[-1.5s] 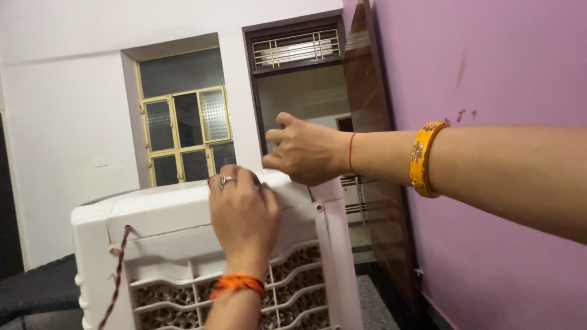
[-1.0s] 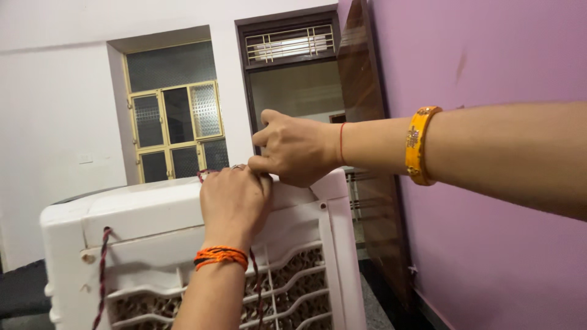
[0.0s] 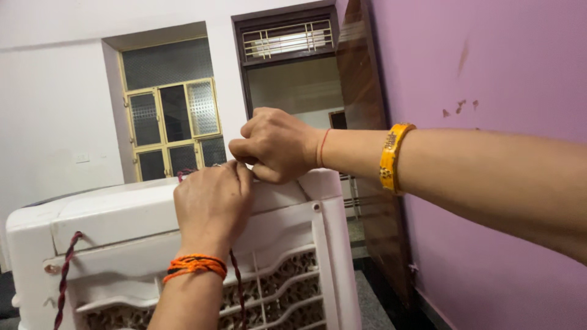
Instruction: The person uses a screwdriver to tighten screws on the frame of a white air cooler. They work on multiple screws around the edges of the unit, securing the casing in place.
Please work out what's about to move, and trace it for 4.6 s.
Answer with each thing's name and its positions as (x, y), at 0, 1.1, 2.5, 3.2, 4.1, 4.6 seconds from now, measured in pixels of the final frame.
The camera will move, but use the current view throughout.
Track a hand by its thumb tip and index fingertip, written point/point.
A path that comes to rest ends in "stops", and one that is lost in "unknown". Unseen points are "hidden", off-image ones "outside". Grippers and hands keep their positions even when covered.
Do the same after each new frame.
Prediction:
black-handled screwdriver: (297, 181) (298, 188) (303, 181) (304, 181) (306, 153) (308, 169)
left hand: (244, 163)/(239, 182) (265, 175)/(255, 184) (267, 161)/(264, 180) (273, 163)/(265, 181) (269, 158)/(263, 173) (267, 156)/(262, 171)
right hand: (253, 163)/(252, 155) (266, 164)/(262, 159) (288, 159)/(280, 150) (284, 159)/(280, 153) (296, 119)/(296, 117) (300, 135)/(303, 136)

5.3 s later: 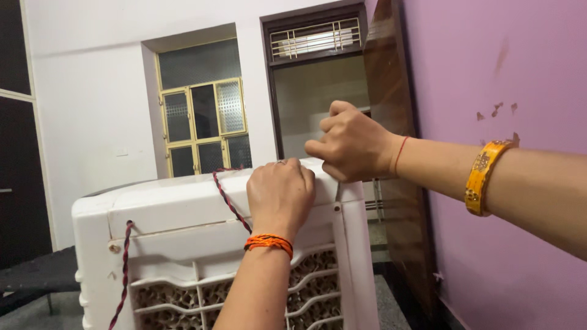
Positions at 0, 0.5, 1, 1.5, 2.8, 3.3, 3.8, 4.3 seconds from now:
black-handled screwdriver: (339, 183) (337, 182) (336, 181) (328, 175) (332, 151) (337, 147) hidden hidden
left hand: (302, 165)/(297, 179) (307, 165)/(297, 181) (303, 167)/(293, 180) (360, 198)/(309, 178) (349, 157)/(308, 167) (357, 169)/(321, 174) (335, 217)/(325, 198) (321, 212)/(309, 194)
right hand: (328, 159)/(328, 155) (324, 157)/(322, 152) (320, 157)/(319, 154) (309, 156)/(307, 144) (323, 115)/(318, 123) (331, 93)/(331, 115) (326, 154)/(328, 150) (341, 173)/(331, 162)

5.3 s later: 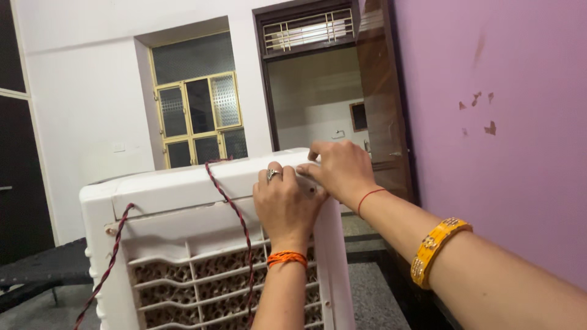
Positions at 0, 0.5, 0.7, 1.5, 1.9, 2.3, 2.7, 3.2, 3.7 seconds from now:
black-handled screwdriver: hidden hidden (336, 127) (311, 150) (309, 152) (305, 150) (305, 153) (304, 172) (306, 168)
left hand: (326, 182)/(295, 181) (319, 189)/(292, 178) (319, 197)/(296, 183) (319, 200)/(298, 188) (320, 205)/(295, 186) (321, 204)/(295, 190) (324, 213)/(297, 185) (326, 206)/(298, 182) (328, 210)/(301, 189)
right hand: (299, 170)/(314, 158) (323, 98)/(330, 99) (334, 42)/(335, 80) (298, 110)/(290, 113) (302, 115)/(292, 121) (292, 110)/(291, 120) (293, 110)/(288, 125) (286, 118)/(283, 135) (285, 129)/(283, 134)

